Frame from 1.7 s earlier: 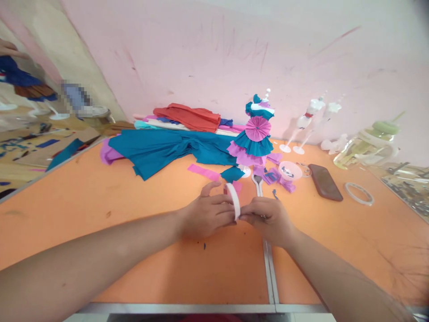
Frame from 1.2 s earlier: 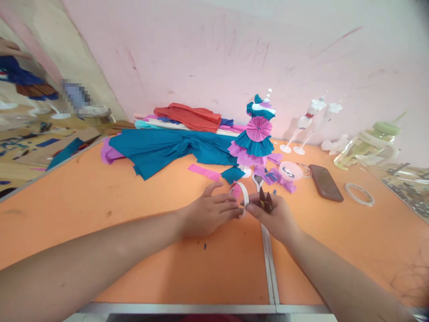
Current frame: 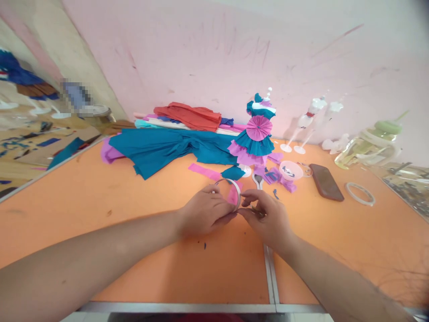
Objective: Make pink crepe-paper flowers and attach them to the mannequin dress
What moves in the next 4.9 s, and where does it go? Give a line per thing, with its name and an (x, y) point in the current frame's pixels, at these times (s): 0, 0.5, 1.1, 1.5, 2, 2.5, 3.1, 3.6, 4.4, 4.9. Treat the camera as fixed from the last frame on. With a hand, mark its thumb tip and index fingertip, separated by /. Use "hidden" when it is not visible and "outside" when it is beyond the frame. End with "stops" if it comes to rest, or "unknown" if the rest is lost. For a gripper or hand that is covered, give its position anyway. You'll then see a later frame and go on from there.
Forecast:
white tape roll: (228, 195) (226, 194) (227, 184) (232, 188) (231, 188) (232, 190) (231, 187) (232, 190) (233, 190) (217, 176)
yellow thread snips: (259, 211) (256, 211) (261, 191) (248, 200) (245, 204) (253, 193) (247, 202) (246, 202) (244, 202) (252, 202)
left hand: (234, 211)/(231, 213) (233, 209)/(228, 212) (225, 196)/(222, 206) (227, 199)/(224, 210) (228, 199)/(225, 209) (228, 203)/(227, 214) (226, 201)/(226, 211) (230, 206)/(235, 210) (231, 208)/(230, 213) (224, 190)/(226, 191)
right hand: (241, 210)/(241, 197) (240, 209)/(243, 210) (250, 198)/(254, 189) (246, 203)/(242, 202) (244, 205)/(242, 203) (254, 196)/(248, 197) (245, 206)/(243, 203) unknown

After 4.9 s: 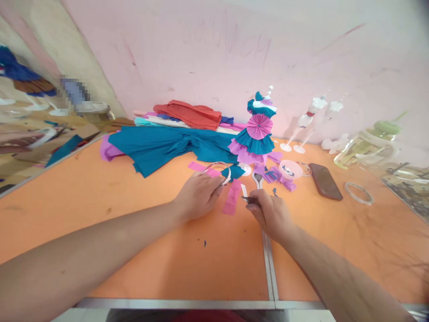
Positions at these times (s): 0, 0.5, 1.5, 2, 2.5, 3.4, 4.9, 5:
white tape roll: (218, 174) (210, 178) (196, 186) stops
yellow thread snips: (252, 200) (252, 207) (255, 201) (254, 202) (253, 204) (268, 197) stops
small piece of white tape: (244, 191) (240, 198) (232, 190) (238, 198) (238, 205) (233, 199) (233, 195) (232, 194)
right hand: (248, 203)/(247, 200) (245, 209)/(246, 208) (254, 204)/(259, 203) (251, 205)/(241, 202) (250, 197)/(248, 198) (242, 207)/(233, 199) (245, 205)/(235, 194) (245, 205)/(234, 195)

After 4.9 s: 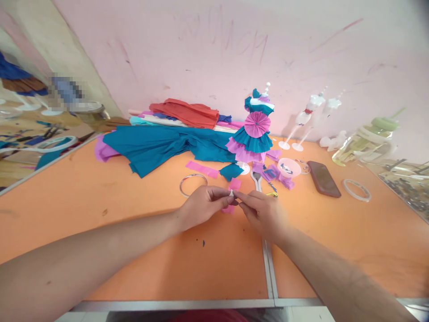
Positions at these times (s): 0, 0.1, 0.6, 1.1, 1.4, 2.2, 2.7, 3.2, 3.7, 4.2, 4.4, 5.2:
small piece of white tape: (231, 193) (231, 193) (232, 196) (234, 198) (233, 197) (233, 196) (231, 197) (232, 197) (236, 196) (238, 197) (239, 197) (241, 202)
left hand: (235, 198)/(239, 199) (235, 197)/(238, 198) (234, 199)/(240, 198) (236, 202)/(241, 201) (236, 200)/(238, 202) (233, 201)/(240, 198) (234, 199)/(237, 202) (233, 199)/(239, 201) (237, 202)/(242, 199) (239, 205)/(244, 200) (238, 208)/(246, 202) (236, 207)/(222, 213)
right hand: (244, 203)/(233, 193) (243, 204)/(232, 193) (247, 203)/(234, 195) (245, 202)/(236, 197) (244, 204)/(234, 196) (246, 204)/(235, 194) (244, 206)/(233, 197) (247, 205)/(233, 196) (244, 203)/(237, 200) (245, 204)/(239, 203) (247, 201)/(242, 202) (247, 198)/(246, 203)

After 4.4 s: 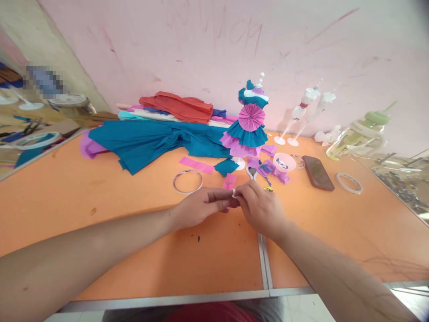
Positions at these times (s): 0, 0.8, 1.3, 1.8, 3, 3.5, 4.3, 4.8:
small piece of white tape: (234, 192) (236, 196) (232, 194) (231, 192) (229, 194) (228, 204) (230, 200) (232, 202)
left hand: (233, 203)/(241, 197) (231, 202)/(216, 208) (231, 198)/(234, 201) (233, 199)/(235, 197) (230, 195)/(232, 199) (225, 204)/(226, 209) (225, 205)/(229, 205) (229, 204)/(232, 205)
right hand: (241, 196)/(238, 197) (241, 193)/(240, 198) (238, 197)/(235, 199) (238, 195)/(237, 197) (234, 199)/(231, 194) (234, 205)/(232, 205) (281, 164)/(281, 164) (295, 162)/(291, 160)

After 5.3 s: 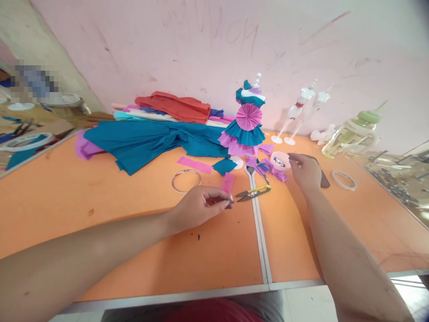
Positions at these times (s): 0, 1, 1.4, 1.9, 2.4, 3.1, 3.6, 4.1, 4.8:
left hand: (230, 202)/(232, 204) (236, 222)/(247, 195) (238, 237)/(250, 206) stops
right hand: (294, 160)/(290, 155) (259, 187)/(258, 189) (271, 187)/(273, 190) (270, 186)/(275, 191) (271, 187)/(272, 188) (271, 186)/(270, 183) (269, 184)/(266, 185) (270, 189)/(267, 186) (275, 188)/(271, 190)

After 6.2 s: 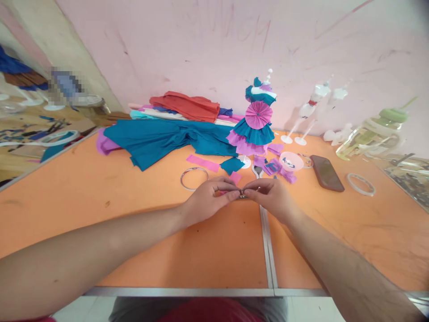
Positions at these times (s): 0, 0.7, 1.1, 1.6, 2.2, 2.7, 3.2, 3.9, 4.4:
yellow thread snips: (244, 193) (244, 193) (244, 193) (244, 193) (244, 193) (244, 193) (244, 193) (276, 191) (283, 195)
pink crepe-paper strip: (234, 180) (229, 186) (229, 186) (232, 188) (234, 180) stops
left hand: (241, 192)/(241, 195) (236, 196)/(236, 200) (234, 198)/(234, 202) (240, 202)/(239, 205) (239, 215)/(251, 200) (239, 219)/(252, 207) (239, 220)/(251, 206) (226, 198)/(230, 190) (234, 214)/(244, 192)
right hand: (243, 191)/(242, 193) (242, 198)/(242, 197) (242, 199)/(242, 199) (243, 201)/(244, 202) (269, 188)/(273, 193) (267, 188)/(270, 193) (267, 191)/(268, 182) (290, 193)/(285, 188) (296, 198)/(293, 194)

